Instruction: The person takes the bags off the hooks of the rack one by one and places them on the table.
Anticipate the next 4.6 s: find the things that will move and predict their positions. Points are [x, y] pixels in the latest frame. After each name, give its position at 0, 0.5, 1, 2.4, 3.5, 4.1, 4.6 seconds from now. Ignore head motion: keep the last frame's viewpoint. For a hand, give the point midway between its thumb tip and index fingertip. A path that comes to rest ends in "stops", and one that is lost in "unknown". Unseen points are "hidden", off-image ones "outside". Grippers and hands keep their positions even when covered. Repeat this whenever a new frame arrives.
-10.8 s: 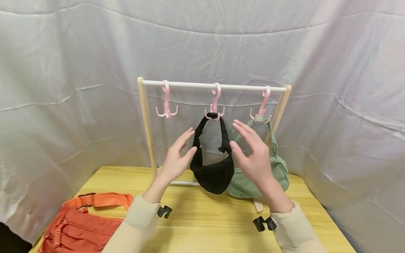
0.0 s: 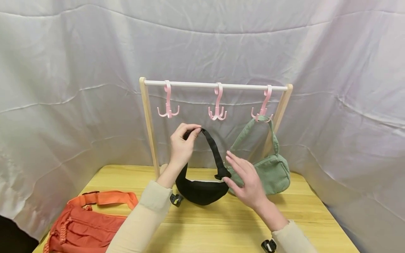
black crescent shoulder bag: [202, 191] [203, 193] [204, 193] [204, 204] [206, 209] stops
left hand: [202, 127] [203, 127] [202, 129] [193, 140] [191, 157] [184, 160] [181, 163]
right hand: [226, 168] [221, 179] [221, 181] [222, 184] [228, 181] [233, 180] [237, 179]

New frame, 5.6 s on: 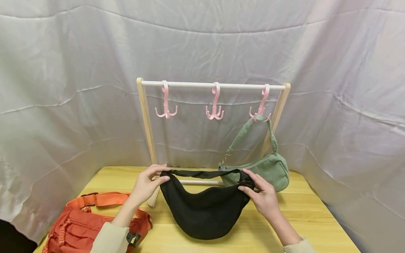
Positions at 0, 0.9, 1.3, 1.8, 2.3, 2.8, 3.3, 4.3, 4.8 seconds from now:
black crescent shoulder bag: [205, 214] [198, 224] [198, 228] [198, 233] [197, 235] [198, 237] [198, 237] [201, 236] [201, 236]
left hand: [171, 174] [163, 188] [163, 194] [163, 203] [162, 208] [163, 209] [164, 208] [171, 194] [182, 183]
right hand: [243, 179] [234, 191] [232, 195] [230, 205] [229, 209] [230, 211] [231, 210] [238, 197] [249, 187]

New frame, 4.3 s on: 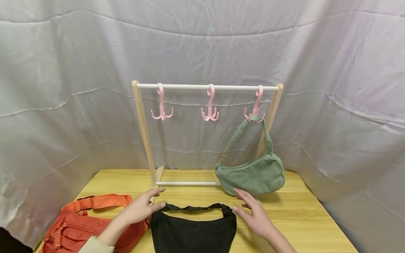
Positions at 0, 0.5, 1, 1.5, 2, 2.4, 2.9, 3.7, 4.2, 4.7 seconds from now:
left hand: [168, 195] [178, 184] [193, 170] [208, 158] [221, 146] [227, 135] [235, 126] [241, 121] [247, 122] [248, 120]
right hand: [234, 197] [245, 187] [262, 175] [273, 162] [277, 138] [276, 121] [271, 104] [263, 93] stops

